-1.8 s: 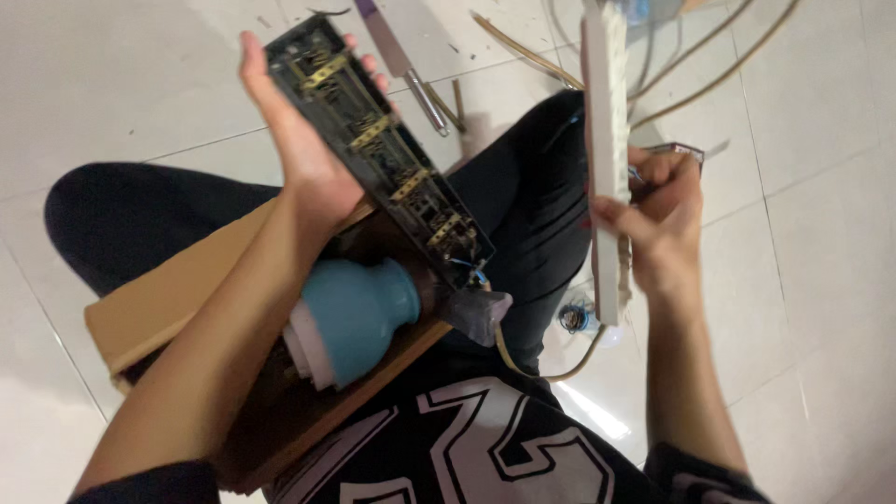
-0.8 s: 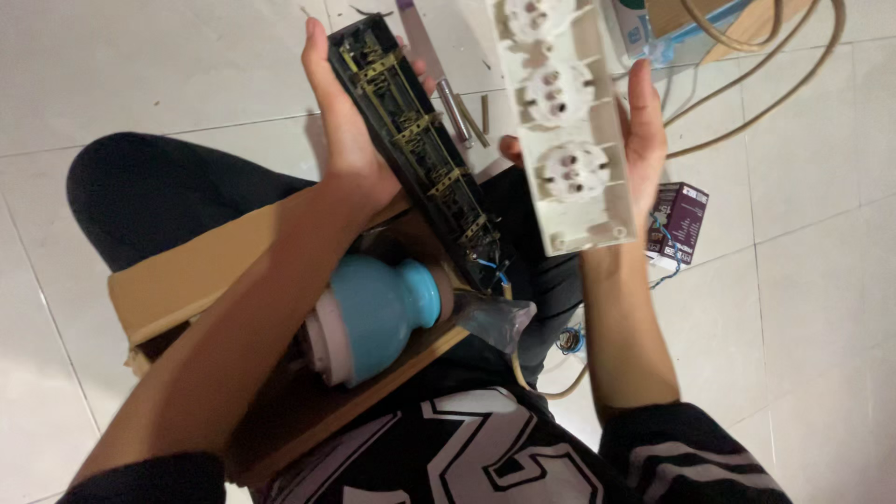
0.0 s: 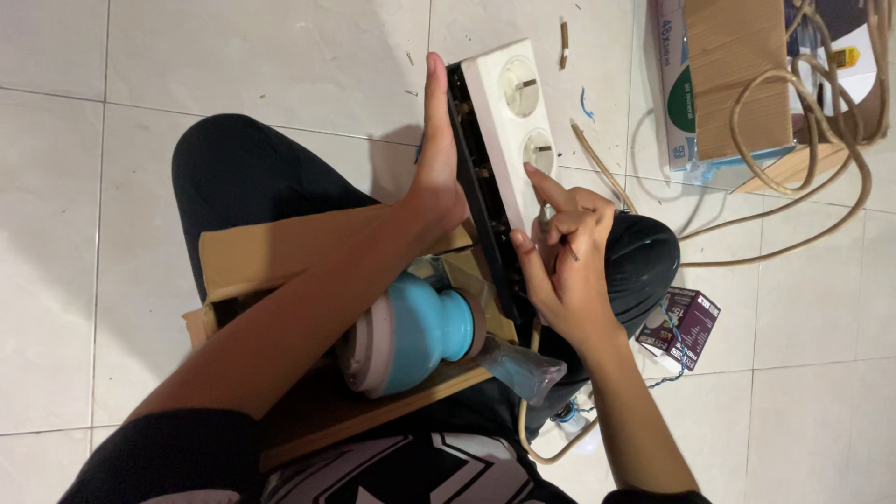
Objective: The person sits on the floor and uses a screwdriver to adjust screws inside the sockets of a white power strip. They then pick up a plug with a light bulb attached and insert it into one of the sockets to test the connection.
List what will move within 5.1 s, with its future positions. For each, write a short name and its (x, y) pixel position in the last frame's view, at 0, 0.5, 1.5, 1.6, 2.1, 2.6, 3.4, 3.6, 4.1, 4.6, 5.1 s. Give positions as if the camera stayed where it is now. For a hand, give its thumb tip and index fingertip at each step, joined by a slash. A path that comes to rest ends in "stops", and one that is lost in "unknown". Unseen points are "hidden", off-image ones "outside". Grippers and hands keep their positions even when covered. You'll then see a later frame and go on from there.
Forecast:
white power strip cover: (518, 161) (520, 160) (510, 174) (511, 175) (520, 200) (534, 202) (517, 201) (516, 204) (519, 203) (531, 169) (486, 154)
black power strip base: (483, 189) (484, 192) (479, 196) (478, 194) (475, 210) (510, 204) (565, 195) (560, 196) (560, 198) (490, 158) (457, 192)
black-handled screwdriver: (568, 245) (562, 244) (547, 242) (553, 237) (587, 259) (600, 274) (607, 286) (604, 290) (601, 281) (589, 240) (579, 275)
left hand: (428, 67)/(497, 82) (431, 70)/(487, 72) (437, 66)/(523, 84) (424, 62)/(531, 90) (505, 134)/(538, 114) (530, 134)/(545, 113) (555, 181)/(553, 141) (560, 180)/(554, 142) (556, 171)/(553, 133) (548, 174)/(549, 139) (496, 142)/(494, 134)
right hand: (516, 232)/(551, 233) (512, 231)/(551, 236) (499, 246)/(529, 239) (501, 247)/(533, 243) (552, 280)/(572, 258) (556, 284)/(590, 274) (541, 295)/(596, 288) (540, 294)/(592, 289) (539, 296)/(590, 288) (555, 247)/(573, 249) (546, 294)/(564, 277)

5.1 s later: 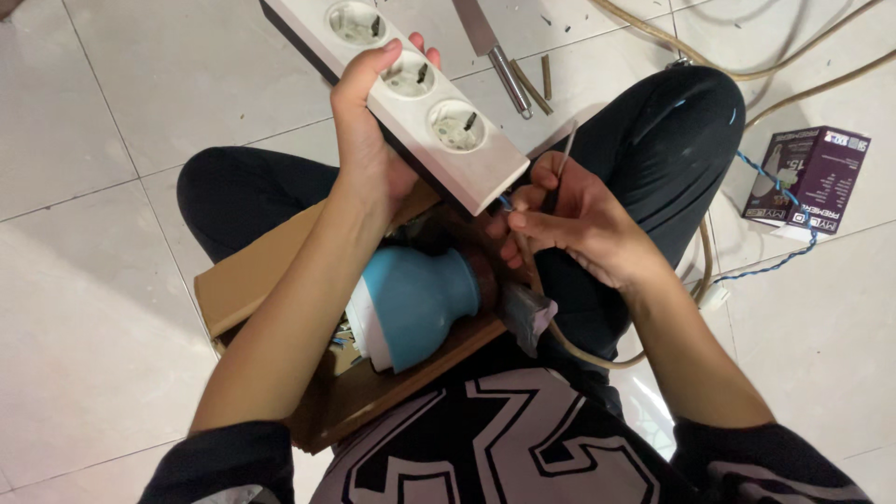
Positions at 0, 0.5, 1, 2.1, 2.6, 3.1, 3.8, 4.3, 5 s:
white power strip cover: (395, 67) (397, 80) (417, 71) (396, 136) (449, 155) (490, 165) (502, 174) (472, 232) (472, 200)
black power strip base: (381, 129) (382, 136) (373, 91) (356, 93) (414, 117) (454, 144) (467, 158) (447, 186) (370, 145)
black-handled screwdriver: (559, 176) (574, 170) (561, 125) (513, 62) (569, 7) (551, 11) (537, 34) (507, 3) outside
left hand: (387, 49)/(403, 34) (381, 58)/(395, 51) (437, 78)/(451, 44) (410, 154)/(331, 63) (444, 209)/(419, 43) (499, 213)/(460, 87) (520, 215)/(475, 99) (426, 252)/(486, 241) (383, 188)/(437, 200)
right hand: (515, 216)/(543, 184) (514, 203)/(561, 185) (544, 120)/(531, 133) (490, 55)/(482, 83) (556, 24)/(512, 33) outside/(526, 75) (572, 9)/(521, 90) outside/(505, 56) outside/(445, 37)

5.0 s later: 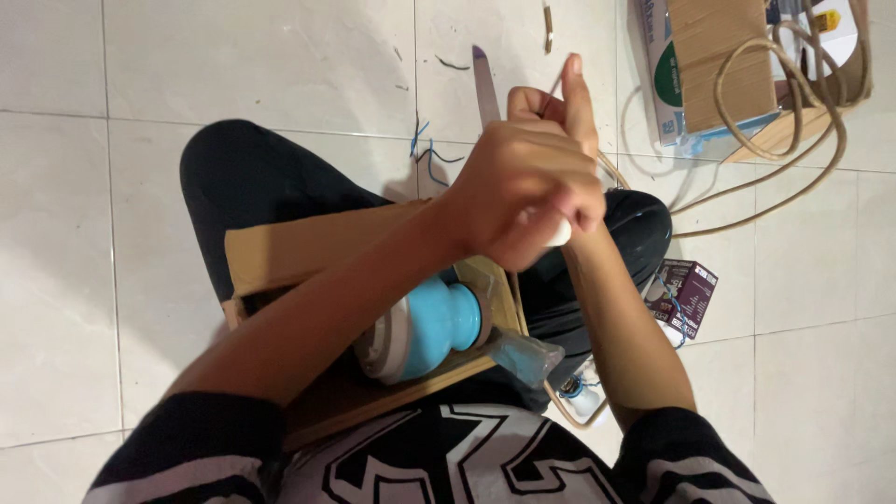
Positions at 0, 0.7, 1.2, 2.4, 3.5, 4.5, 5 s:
white power strip cover: (557, 232) (510, 154) (481, 131) (486, 168) (498, 192) (502, 196) (504, 199)
black power strip base: (496, 171) (452, 118) (449, 165) hidden (462, 211) (467, 212) (461, 217)
black-handled screwdriver: (552, 92) (568, 108) (485, 62) (519, 53) (514, 99) (509, 101) (557, 50)
left hand: (574, 190)/(561, 219) (515, 164)/(493, 62) (456, 93)/(458, 15) (447, 127)/(448, 61) (482, 151)/(491, 99) (475, 141)/(488, 110) (466, 143)/(483, 82)
right hand: (581, 67)/(537, 125) (594, 67)/(550, 105) (506, 69)/(466, 113) (496, 61)/(499, 57) (459, 105)/(467, 95) (453, 112)/(457, 90) (565, 68)/(538, 22)

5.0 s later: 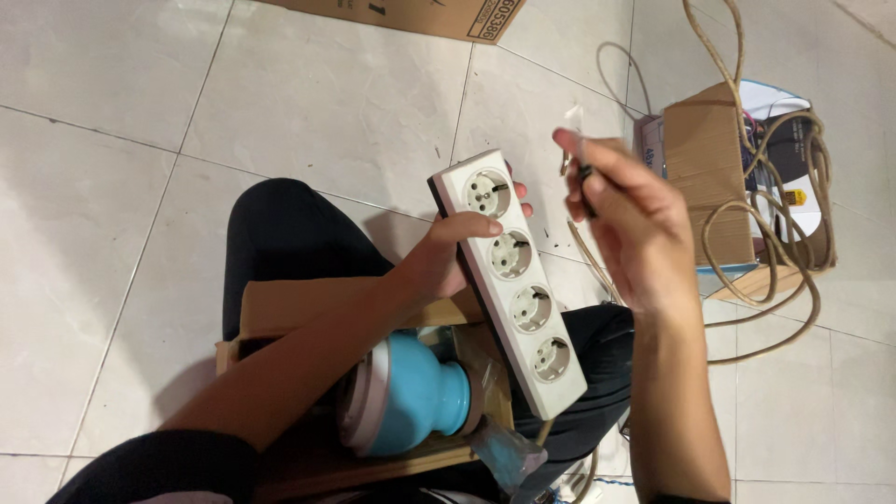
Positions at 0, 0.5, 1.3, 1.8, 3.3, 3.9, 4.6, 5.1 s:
black power strip base: (473, 291) (482, 290) (480, 288) (480, 289) (477, 282) (484, 286) (490, 289) (495, 297)
black-handled screwdriver: (584, 171) (584, 210) (557, 207) (552, 196) (561, 217) (560, 212) (559, 218) (563, 225)
left hand: (491, 228)/(512, 180) (505, 234)/(531, 198) (504, 231)/(531, 194) (503, 232)/(529, 194) (500, 236)/(517, 212) (509, 241)/(525, 207) (518, 245)/(534, 221) (525, 249)/(542, 213)
right hand: (589, 185)/(572, 147) (605, 209)/(627, 199) (569, 205)/(588, 193) (598, 204)/(603, 185) (569, 235)/(583, 225) (571, 220)/(587, 234) (571, 227)/(581, 230) (599, 243)/(590, 216)

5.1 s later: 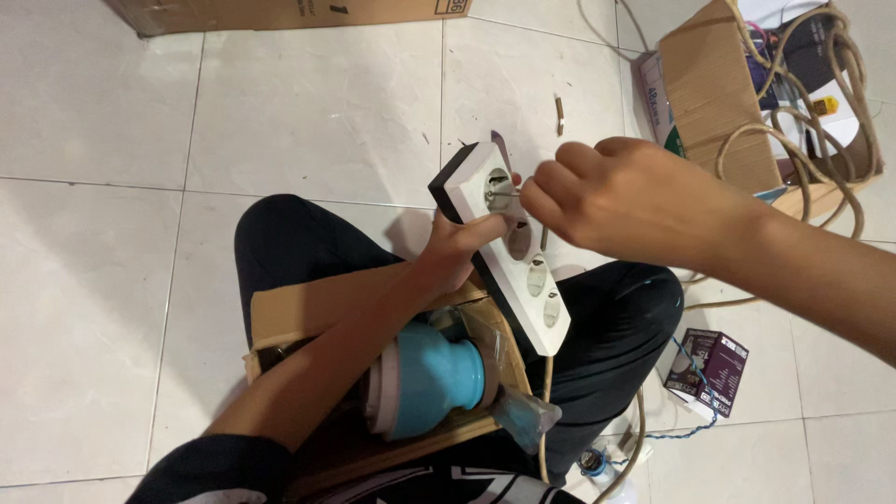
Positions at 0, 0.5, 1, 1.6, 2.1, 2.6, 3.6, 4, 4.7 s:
white power strip cover: (515, 252) (516, 255) (518, 258) (521, 263) (524, 263) (527, 269) stops
black-handled screwdriver: (518, 193) (547, 193) (525, 198) (537, 201) (512, 204) (528, 211) (536, 204) hidden hidden
left hand: (504, 223)/(514, 183) (505, 227)/(513, 182) (511, 230)/(517, 190) (518, 233)/(522, 209) (513, 233)/(519, 207) (523, 242)/(522, 208) (516, 236)/(515, 211) (524, 248)/(523, 234) (514, 237)/(516, 212)
right hand: (558, 203)/(541, 179) (533, 207)/(547, 211) (536, 216)/(537, 210) (536, 227)/(527, 211) (536, 229)/(533, 205) (534, 216)/(533, 208) (540, 223)/(533, 210) (531, 229)/(531, 226) (535, 222)/(537, 210)

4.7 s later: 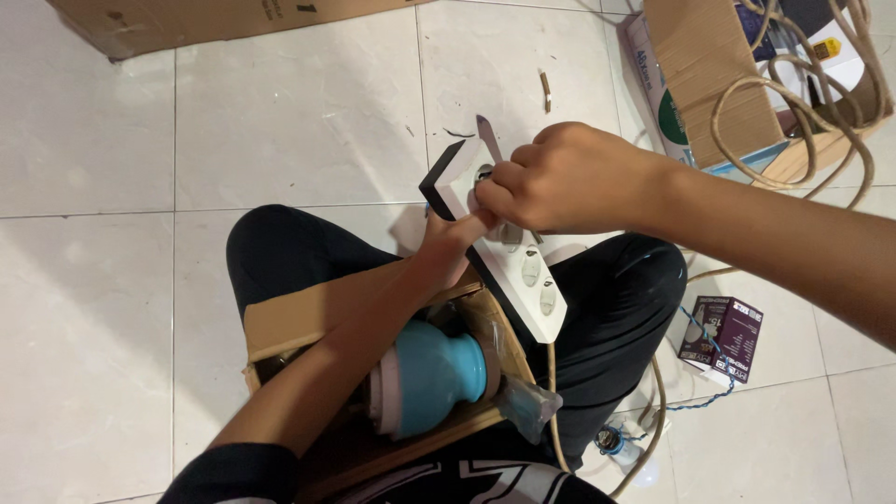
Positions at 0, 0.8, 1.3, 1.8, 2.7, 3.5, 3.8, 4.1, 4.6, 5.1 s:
black-handled screwdriver: hidden (512, 186) (511, 184) hidden hidden (511, 199) (515, 190) (512, 195) (508, 204) hidden
left hand: (496, 216)/(496, 191) (501, 220)/(502, 183) (512, 227)/(512, 210) (500, 221)/(498, 201) (505, 226)/(502, 192) (512, 230)/(514, 206) (496, 223)/(495, 192) (495, 225)/(496, 198) (501, 232)/(500, 197) (485, 219)/(485, 191)
right hand: (508, 198)/(507, 186) (511, 197)/(511, 191) (505, 206)/(514, 205) (533, 199)/(528, 179) (521, 204)/(511, 183) (514, 203)/(514, 216) (508, 200)/(509, 191) (509, 225)/(517, 196) (507, 196)/(516, 217) (494, 209)/(514, 189)

